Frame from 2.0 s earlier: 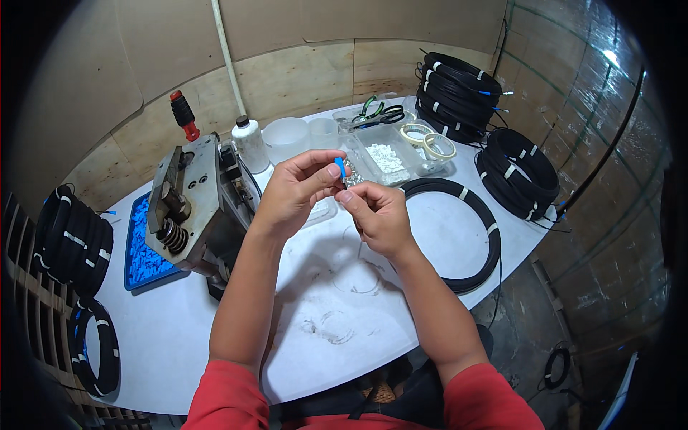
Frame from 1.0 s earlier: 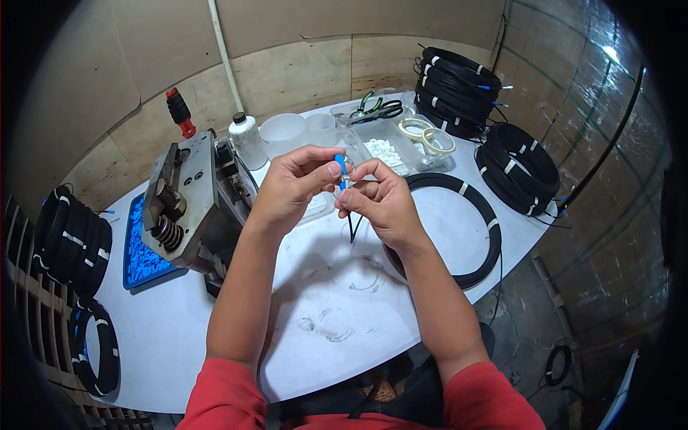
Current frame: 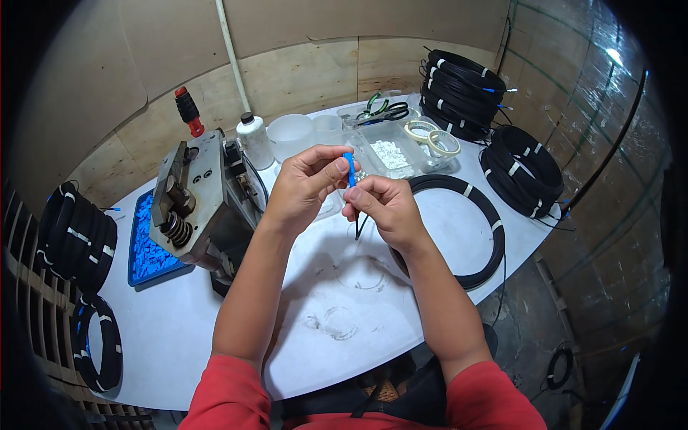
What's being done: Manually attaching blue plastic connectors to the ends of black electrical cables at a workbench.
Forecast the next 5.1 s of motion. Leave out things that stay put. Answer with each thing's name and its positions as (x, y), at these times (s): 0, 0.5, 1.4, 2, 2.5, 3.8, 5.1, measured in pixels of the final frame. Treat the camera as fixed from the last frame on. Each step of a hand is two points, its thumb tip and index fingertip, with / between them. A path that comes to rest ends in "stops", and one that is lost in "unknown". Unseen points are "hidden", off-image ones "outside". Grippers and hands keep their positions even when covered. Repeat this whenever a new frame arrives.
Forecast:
blue plastic connector: (350, 167) (350, 167) (350, 166) (346, 165) (347, 166) (338, 159) (343, 159)
left hand: (342, 162)/(350, 152) (340, 163)/(349, 153) (341, 160)/(355, 162) (338, 156)/(352, 161) (340, 160)/(356, 170) (324, 152)/(345, 154) (329, 159)/(349, 163)
right hand: (351, 192)/(345, 200) (354, 191)/(350, 198) (351, 187)/(345, 199) (349, 186)/(340, 198) (347, 187)/(340, 198) (340, 200)/(338, 204) (341, 201)/(338, 203)

